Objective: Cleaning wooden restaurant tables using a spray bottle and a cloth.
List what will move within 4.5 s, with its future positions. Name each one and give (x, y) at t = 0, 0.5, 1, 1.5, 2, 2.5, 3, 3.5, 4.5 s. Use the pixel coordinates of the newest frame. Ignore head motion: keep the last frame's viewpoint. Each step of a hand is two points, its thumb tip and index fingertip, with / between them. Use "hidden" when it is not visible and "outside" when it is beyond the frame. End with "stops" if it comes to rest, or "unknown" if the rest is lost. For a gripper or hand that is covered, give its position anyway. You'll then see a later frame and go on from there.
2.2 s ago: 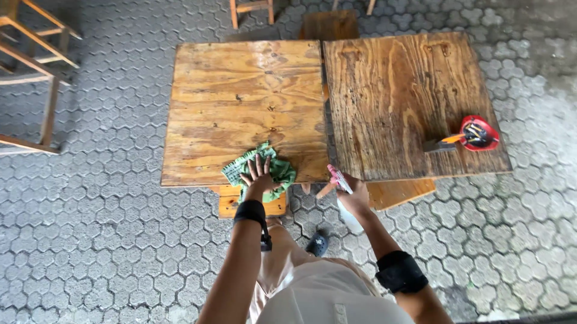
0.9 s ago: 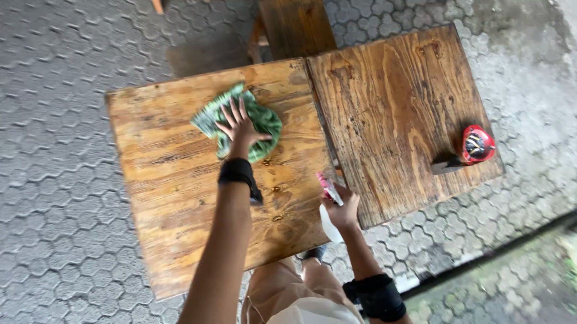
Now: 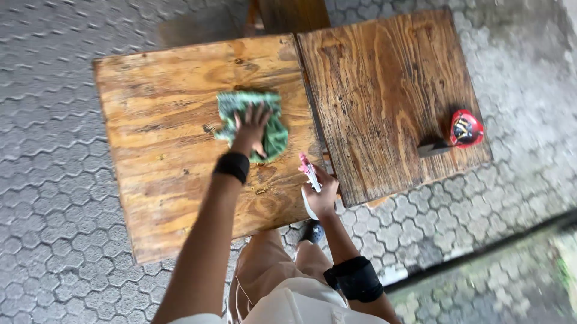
green cloth: (254, 125) (264, 193) (259, 196) (267, 188) (256, 126) (255, 65) (280, 117) (301, 191) (289, 191)
white spray bottle with pink nozzle: (311, 187) (347, 215) (376, 229) (377, 197) (353, 147) (344, 134) (350, 144) (361, 160) (331, 197)
left hand: (263, 159)/(271, 108) (293, 212)/(272, 172) (293, 205)/(264, 174) (300, 191)/(261, 162) (290, 135)/(254, 101) (286, 78)/(263, 39) (301, 149)/(296, 103) (325, 207)/(312, 170) (315, 213)/(296, 177)
right hand: (308, 183)/(303, 168) (340, 202)/(338, 199) (370, 215)/(367, 211) (367, 183)/(366, 179) (354, 141)/(353, 123) (348, 128)/(347, 114) (351, 139)/(348, 127) (359, 155)/(360, 145) (327, 203)/(329, 186)

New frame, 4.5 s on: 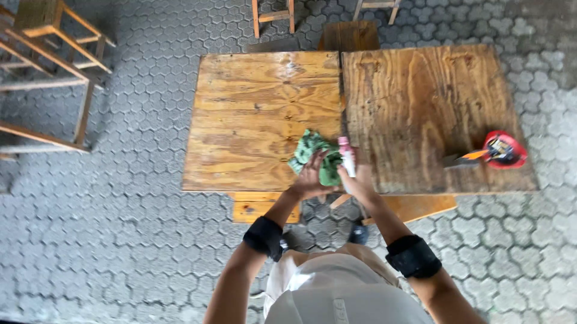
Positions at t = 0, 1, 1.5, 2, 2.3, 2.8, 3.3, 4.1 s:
green cloth: (316, 158) (323, 132) (329, 81) (326, 107) (322, 157) (322, 168) (325, 104) (327, 84)
white spray bottle with pink nozzle: (348, 160) (267, 148) (273, 127) (275, 122) (269, 134) (272, 140) (270, 143) (268, 127)
left hand: (334, 187)/(324, 147) (254, 138)/(259, 132) (263, 121)/(271, 122) (272, 117)/(271, 112) (273, 130)/(270, 121) (273, 132)/(274, 128) (258, 133)/(263, 130) (254, 119)/(259, 115)
right hand: (344, 166)/(348, 150) (301, 141)/(308, 124) (312, 80)/(319, 67) (309, 118)/(312, 101) (306, 170)/(306, 151) (303, 181)/(302, 161) (306, 111)/(310, 96) (308, 92)/(314, 77)

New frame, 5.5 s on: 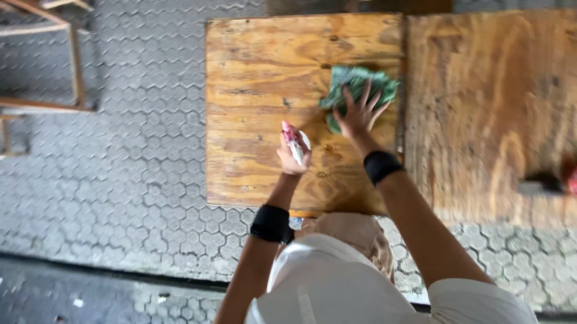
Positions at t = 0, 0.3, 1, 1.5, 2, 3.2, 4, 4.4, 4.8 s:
green cloth: (358, 96) (360, 38) (353, 134) (344, 183) (341, 129) (346, 163) (336, 178) (334, 109) (315, 50)
white spray bottle with pink nozzle: (297, 143) (296, 143) (285, 140) (285, 151) (288, 144) (276, 185) (262, 189) (272, 170) (261, 146)
left hand: (302, 143)/(295, 129) (289, 137)/(293, 132) (292, 139)/(281, 126) (292, 151)/(283, 141) (286, 138)/(287, 133) (282, 183)/(275, 173) (274, 191)/(261, 175) (274, 163)/(269, 155) (244, 141)/(250, 139)
right hand: (334, 110)/(345, 84) (334, 46)/(348, 22) (328, 152)/(342, 128) (323, 206)/(328, 176) (314, 148)/(316, 123) (320, 182)/(324, 155) (303, 188)/(333, 154) (301, 122)/(323, 86) (285, 70)/(301, 34)

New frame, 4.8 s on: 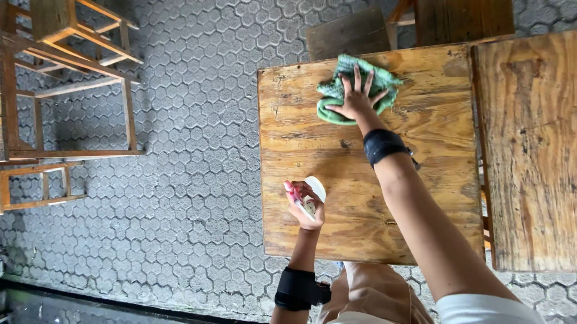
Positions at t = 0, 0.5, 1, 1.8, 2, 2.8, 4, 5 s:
green cloth: (357, 90) (355, 104) (369, 225) (379, 247) (374, 242) (350, 100) (358, 238) (363, 249)
white spray bottle with pink nozzle: (307, 195) (303, 200) (308, 248) (306, 293) (306, 276) (303, 214) (299, 260) (277, 297)
left hand: (288, 190)/(295, 188) (298, 193)/(297, 186) (314, 248)/(308, 237) (317, 285)/(318, 279) (316, 263)/(316, 260) (306, 215)/(297, 184) (302, 262)/(301, 252) (282, 284)/(285, 278)
right hand: (326, 113)/(341, 75) (329, 126)/(338, 92) (342, 243)/(350, 211) (346, 262)/(357, 230) (345, 262)/(353, 221) (319, 125)/(332, 82) (333, 257)/(336, 229) (336, 266)/(341, 237)

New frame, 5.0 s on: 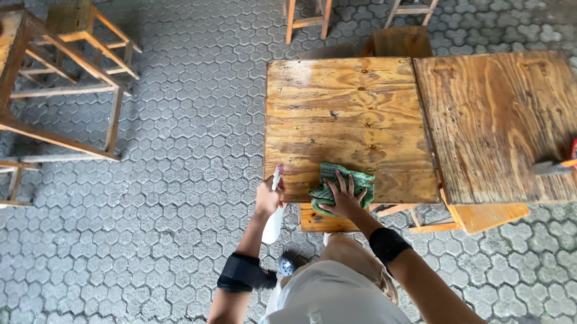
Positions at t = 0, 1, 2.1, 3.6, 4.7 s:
green cloth: (343, 188) (312, 81) (322, 181) (304, 84) (313, 179)
white spray bottle with pink nozzle: (274, 206) (276, 136) (282, 194) (282, 139) (287, 196)
left hand: (280, 191)/(283, 186) (279, 136)/(275, 128) (288, 194)/(283, 182) (287, 148)/(287, 130) (288, 203)/(292, 188)
right hand: (320, 207)/(325, 180) (291, 96)/(300, 70) (300, 204)/(303, 173) (281, 97)/(292, 75) (297, 192)/(292, 169)

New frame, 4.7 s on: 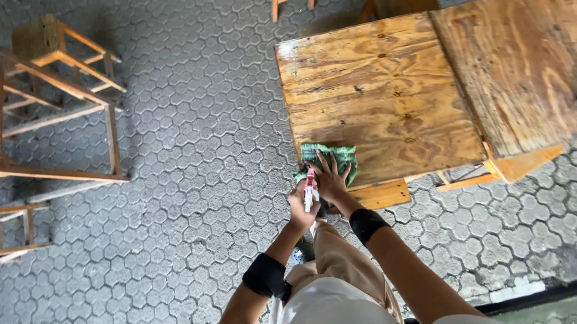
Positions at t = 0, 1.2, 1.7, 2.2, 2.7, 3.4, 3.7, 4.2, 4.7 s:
green cloth: (327, 166) (310, 104) (299, 65) (305, 90) (338, 160) (334, 175) (330, 156) (316, 114) (305, 93)
white spray bottle with pink nozzle: (311, 190) (286, 144) (291, 126) (287, 137) (292, 164) (287, 182) (283, 151) (272, 116) (264, 93)
left hand: (313, 197)/(314, 181) (296, 146)/(290, 135) (292, 130)/(294, 119) (292, 139)/(286, 126) (297, 162)/(293, 153) (293, 184)/(287, 168) (290, 153)/(283, 140) (275, 114)/(269, 107) (268, 88)/(260, 85)
right hand: (313, 181)/(305, 159) (286, 124)/(292, 96) (276, 76)/(283, 56) (284, 106)/(288, 85) (313, 177)/(317, 151) (306, 190)/(315, 162) (305, 174)/(312, 146) (295, 138)/(294, 110) (285, 114)/(285, 89)

